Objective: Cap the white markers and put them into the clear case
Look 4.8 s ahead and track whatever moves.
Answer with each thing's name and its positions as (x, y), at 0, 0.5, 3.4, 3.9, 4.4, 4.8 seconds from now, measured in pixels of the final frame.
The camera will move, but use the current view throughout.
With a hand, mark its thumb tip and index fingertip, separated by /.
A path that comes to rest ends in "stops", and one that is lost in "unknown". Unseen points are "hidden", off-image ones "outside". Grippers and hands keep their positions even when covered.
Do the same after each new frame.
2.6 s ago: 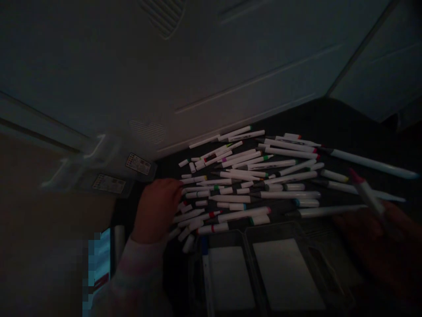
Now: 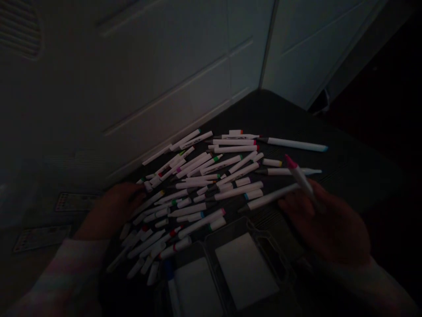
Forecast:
white marker with pink end: (301, 180) (312, 178) (170, 165) (186, 172) (204, 183) (212, 188)
white marker cap: hidden hidden (165, 196) (180, 195) hidden hidden
left hand: (145, 194)/(146, 192) (215, 175)/(214, 174) (150, 271)/(160, 266) (132, 276)/(148, 268) (122, 295)/(130, 285) (133, 282)/(141, 274)
right hand: (312, 188)/(313, 199) (320, 185)/(323, 197) (161, 212)/(164, 194) (179, 204)/(176, 192) unknown

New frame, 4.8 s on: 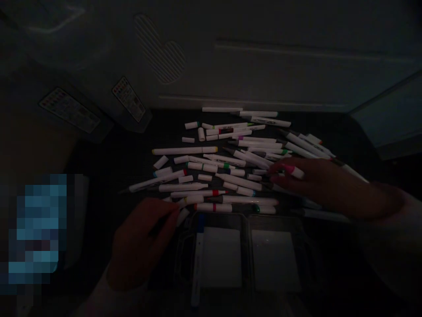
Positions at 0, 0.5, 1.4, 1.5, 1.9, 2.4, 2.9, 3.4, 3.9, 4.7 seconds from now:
white marker with pink end: (295, 173) (253, 183) (219, 177) (219, 177) (259, 177) outside (401, 251) (400, 253) (399, 255) (412, 253)
left hand: (173, 213)/(177, 209) (148, 211)/(156, 209) (157, 209)/(162, 201) (158, 209)/(163, 201) (159, 208)/(162, 200) (159, 206)/(161, 197) (159, 205)/(161, 194) (157, 199)/(156, 195) (144, 202)/(150, 198) (153, 199)/(150, 194)
right hand: (272, 176)/(268, 174) (234, 188)/(235, 192) (212, 181)/(210, 178) (212, 181)/(210, 178) (234, 181)/(237, 180) (355, 220)/(348, 210) (366, 237)/(344, 222) unknown

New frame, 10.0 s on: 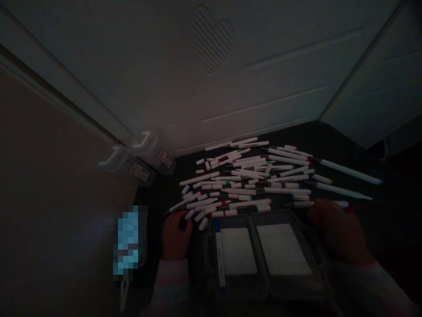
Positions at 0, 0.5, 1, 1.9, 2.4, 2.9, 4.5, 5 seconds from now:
left hand: (189, 218)/(188, 214) (185, 216)/(183, 210) (188, 217)/(187, 210) (191, 220)/(192, 216) (186, 221)/(189, 218) (186, 220)/(189, 217) (186, 196)/(186, 195) (192, 177)/(193, 173)

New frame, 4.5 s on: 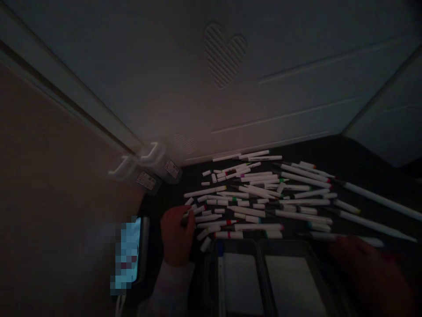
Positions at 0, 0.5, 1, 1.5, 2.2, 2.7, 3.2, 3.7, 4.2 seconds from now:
white marker with pink end: hidden (372, 255) (375, 252) (370, 249) (369, 251) (416, 266) outside outside outside
white marker cap: (205, 183) (205, 183) (207, 179) (236, 204) (209, 180) stops
left hand: (189, 213)/(189, 210) (197, 190)/(198, 185) (210, 185)/(206, 182) (240, 214)/(237, 204) (216, 188)/(211, 180) (207, 184)/(208, 183) (242, 190)/(241, 185) (263, 199)/(259, 201) (270, 207)/(266, 209)

